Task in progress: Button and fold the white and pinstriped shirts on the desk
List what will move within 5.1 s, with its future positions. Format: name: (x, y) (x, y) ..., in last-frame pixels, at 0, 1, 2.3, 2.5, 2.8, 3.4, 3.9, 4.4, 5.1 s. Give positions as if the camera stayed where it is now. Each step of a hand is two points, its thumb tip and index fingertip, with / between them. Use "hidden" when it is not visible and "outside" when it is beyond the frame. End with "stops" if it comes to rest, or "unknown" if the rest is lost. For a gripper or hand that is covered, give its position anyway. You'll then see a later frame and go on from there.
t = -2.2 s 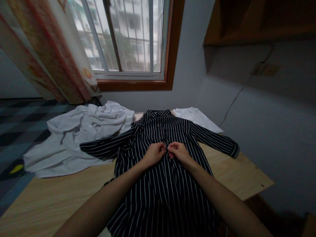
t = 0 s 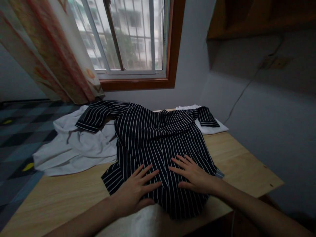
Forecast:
black pinstriped shirt: (160, 150) (162, 156) stops
left hand: (152, 202)/(162, 184) (162, 184)/(161, 178) (169, 158)/(168, 157) (169, 159)/(166, 160) (170, 155)/(167, 159) stops
right hand: (178, 187)/(168, 168) (189, 196)/(195, 198) (174, 154)/(175, 151) (172, 153)/(174, 152) (171, 154)/(172, 153) (171, 155)/(171, 153) (171, 154)/(173, 151) (171, 154)/(172, 151) (170, 152)/(169, 153)

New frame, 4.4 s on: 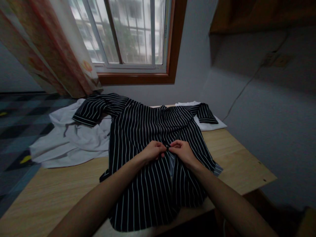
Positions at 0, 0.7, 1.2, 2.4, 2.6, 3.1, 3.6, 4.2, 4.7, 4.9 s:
black pinstriped shirt: (161, 151) (161, 152) (161, 152) (162, 153) (161, 152) (161, 148) (162, 142) (162, 147) (162, 140) (161, 143)
left hand: (166, 148)/(165, 152) (165, 149)/(165, 152) (167, 146)/(168, 152) (162, 145)/(162, 144) (151, 171)/(151, 163) (123, 194)/(120, 199) (124, 189)/(121, 191) (109, 186)/(111, 190) (100, 170)/(105, 162) (130, 205)/(142, 193)
right hand: (168, 149)/(170, 147) (168, 147)/(167, 148) (169, 150)/(168, 148) (178, 146)/(179, 140) (206, 175)/(198, 157) (218, 164)/(217, 164) (219, 180)/(215, 171) (224, 181)/(224, 179) (233, 173)/(227, 165) (228, 179)/(211, 164)

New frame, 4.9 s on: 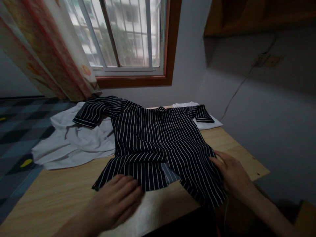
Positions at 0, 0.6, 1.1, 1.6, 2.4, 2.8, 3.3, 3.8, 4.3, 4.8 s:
black pinstriped shirt: (159, 142) (160, 134) (159, 148) (159, 157) (160, 143) stops
left hand: (131, 200)/(142, 189) (139, 160)/(143, 162) (137, 141)/(136, 153) (154, 167)/(158, 156) (156, 138)/(155, 129) (161, 157)/(162, 158) (164, 161)/(164, 163) (164, 156)/(163, 159) (165, 158)/(164, 161) (164, 159)/(163, 163)
right hand: (223, 174)/(208, 160) (210, 153)/(209, 156) (206, 155)/(203, 156) (196, 159)/(189, 153) (174, 135)/(172, 128) (167, 163)/(170, 160) (171, 159)/(172, 158) (171, 154)/(172, 155) (171, 155)/(170, 152) (169, 159)/(167, 157)

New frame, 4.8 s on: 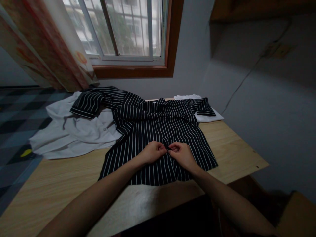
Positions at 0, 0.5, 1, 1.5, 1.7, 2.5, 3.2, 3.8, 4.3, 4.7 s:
black pinstriped shirt: (159, 135) (159, 135) (159, 135) (159, 135) (159, 135) (159, 135) (160, 135) (159, 147) (159, 147) (159, 144)
left hand: (165, 151)/(163, 155) (165, 151)/(164, 156) (165, 152)/(165, 154) (166, 149)/(164, 154) (165, 149)/(163, 153) (165, 150)/(163, 151) (158, 154)/(161, 144) (153, 217)/(167, 182) (147, 169)/(152, 149) (147, 190)/(153, 161)
right hand: (169, 151)/(167, 149) (170, 150)/(166, 149) (168, 150)/(168, 148) (168, 153)/(168, 153) (168, 153)/(168, 153) (168, 151)/(170, 151) (185, 157)/(182, 144) (205, 193)/(192, 164) (193, 164)/(188, 146) (201, 167)/(193, 152)

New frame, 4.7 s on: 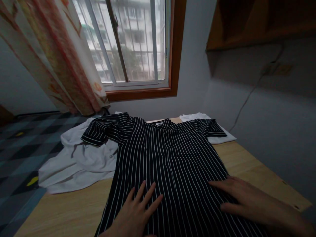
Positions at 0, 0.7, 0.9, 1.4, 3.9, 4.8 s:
black pinstriped shirt: (169, 171) (163, 163) (161, 160) (165, 161) (169, 177) (168, 180)
left hand: outside/(163, 195) (161, 165)/(161, 151) (157, 156)/(154, 145) (158, 155)/(154, 144) (83, 119)/(76, 120) (151, 147)/(160, 140)
right hand: (222, 206)/(209, 183) (165, 122)/(166, 119) (170, 115)/(169, 114) (177, 130)/(178, 123) (191, 141)/(190, 139) (169, 149)/(168, 139)

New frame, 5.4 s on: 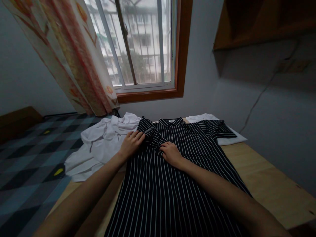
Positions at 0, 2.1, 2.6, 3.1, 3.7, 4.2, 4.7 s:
black pinstriped shirt: (173, 174) (191, 183) (193, 170) (177, 158) (174, 158) (178, 168) (183, 175)
left hand: (140, 139)/(146, 135) (188, 170)/(205, 151) (146, 157)/(150, 152) (140, 112)/(137, 110) (150, 165)/(148, 155) (155, 172)/(144, 174) (98, 126)/(104, 129)

